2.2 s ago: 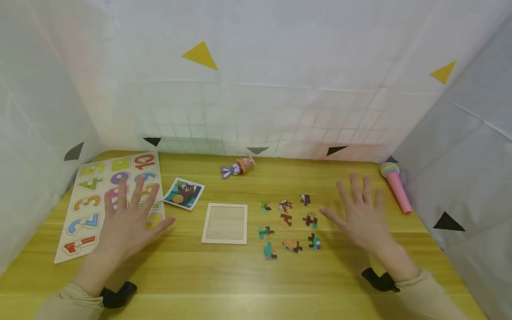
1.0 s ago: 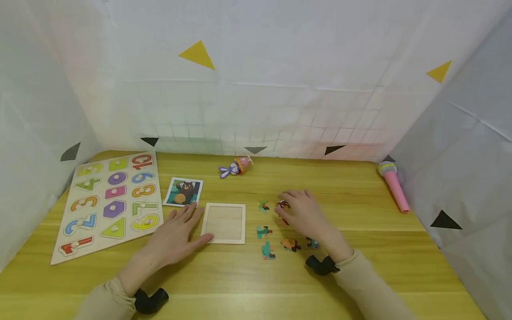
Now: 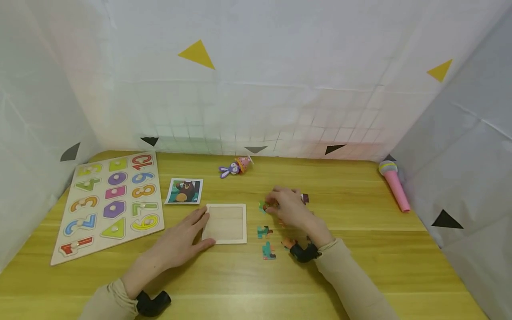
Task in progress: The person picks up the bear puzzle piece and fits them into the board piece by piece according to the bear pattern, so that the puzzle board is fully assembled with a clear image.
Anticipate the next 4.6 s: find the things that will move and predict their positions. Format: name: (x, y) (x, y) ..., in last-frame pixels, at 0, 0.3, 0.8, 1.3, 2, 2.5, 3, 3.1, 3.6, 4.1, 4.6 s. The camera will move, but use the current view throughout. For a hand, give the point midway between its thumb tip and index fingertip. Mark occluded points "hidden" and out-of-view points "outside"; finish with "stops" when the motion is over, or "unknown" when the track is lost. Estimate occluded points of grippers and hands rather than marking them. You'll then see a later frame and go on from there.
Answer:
green corner puzzle piece: (264, 206) (263, 208) (262, 209) (258, 208) (246, 209) (231, 210) (219, 207) (218, 209) (216, 214) stops
right hand: (269, 208) (270, 208) (269, 206) (265, 207) (253, 210) (238, 209) (227, 209) (226, 210) (224, 216) (222, 214) (222, 211)

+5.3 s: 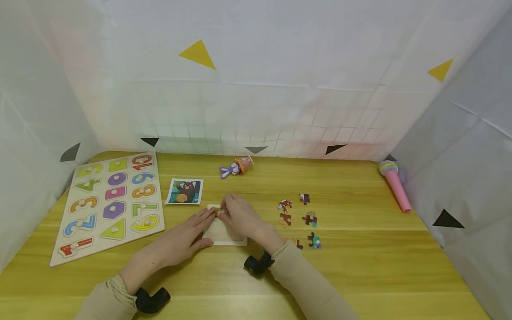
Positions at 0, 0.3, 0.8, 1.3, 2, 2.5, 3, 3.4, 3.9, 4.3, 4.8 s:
right hand: (225, 212) (226, 212) (228, 212) (255, 201) (295, 199) stops

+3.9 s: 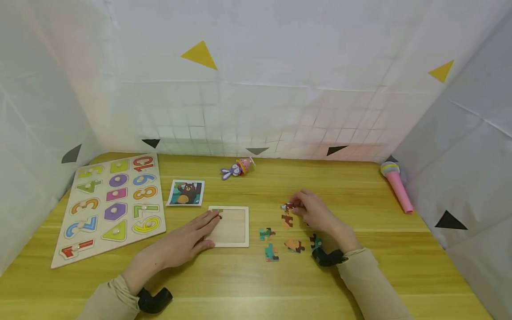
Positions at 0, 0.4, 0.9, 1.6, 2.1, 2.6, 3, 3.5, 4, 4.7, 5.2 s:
bear face puzzle piece: (287, 206) (288, 205) (288, 205) (285, 202) (264, 205) (243, 208) (235, 208) (229, 208) (227, 213) stops
right hand: (296, 206) (297, 205) (296, 204) (293, 202) (273, 207) (252, 209) (243, 209) (236, 208) (235, 213) stops

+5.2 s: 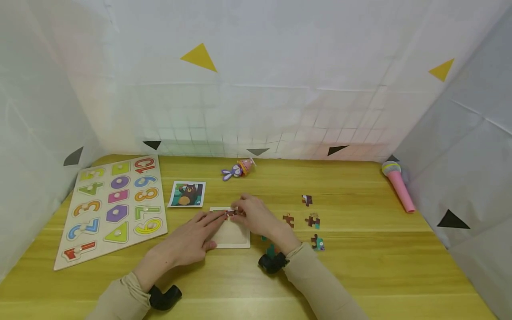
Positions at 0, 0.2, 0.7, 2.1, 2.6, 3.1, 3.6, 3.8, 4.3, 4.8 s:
right hand: (235, 214) (236, 214) (236, 216) (239, 212) (245, 207) (276, 200) (307, 198) (313, 198) stops

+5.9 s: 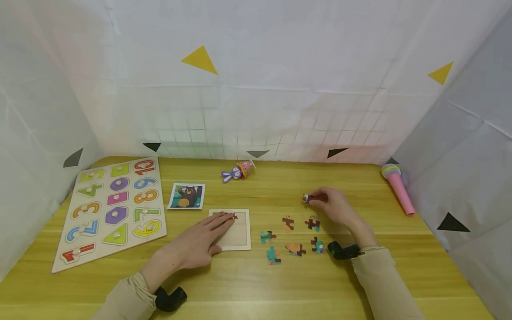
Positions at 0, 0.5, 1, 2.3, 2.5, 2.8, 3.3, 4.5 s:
dark purple corner puzzle piece: (308, 198) (304, 199) (285, 200) (240, 215) stops
right hand: (316, 199) (312, 199) (291, 202) (246, 215) stops

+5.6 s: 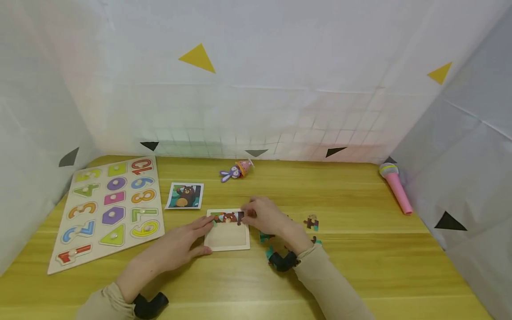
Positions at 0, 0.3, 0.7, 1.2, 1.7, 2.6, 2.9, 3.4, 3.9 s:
right hand: (246, 216) (248, 215) (266, 218) (276, 230) (272, 238) (273, 236) (273, 235) (271, 237) (269, 237)

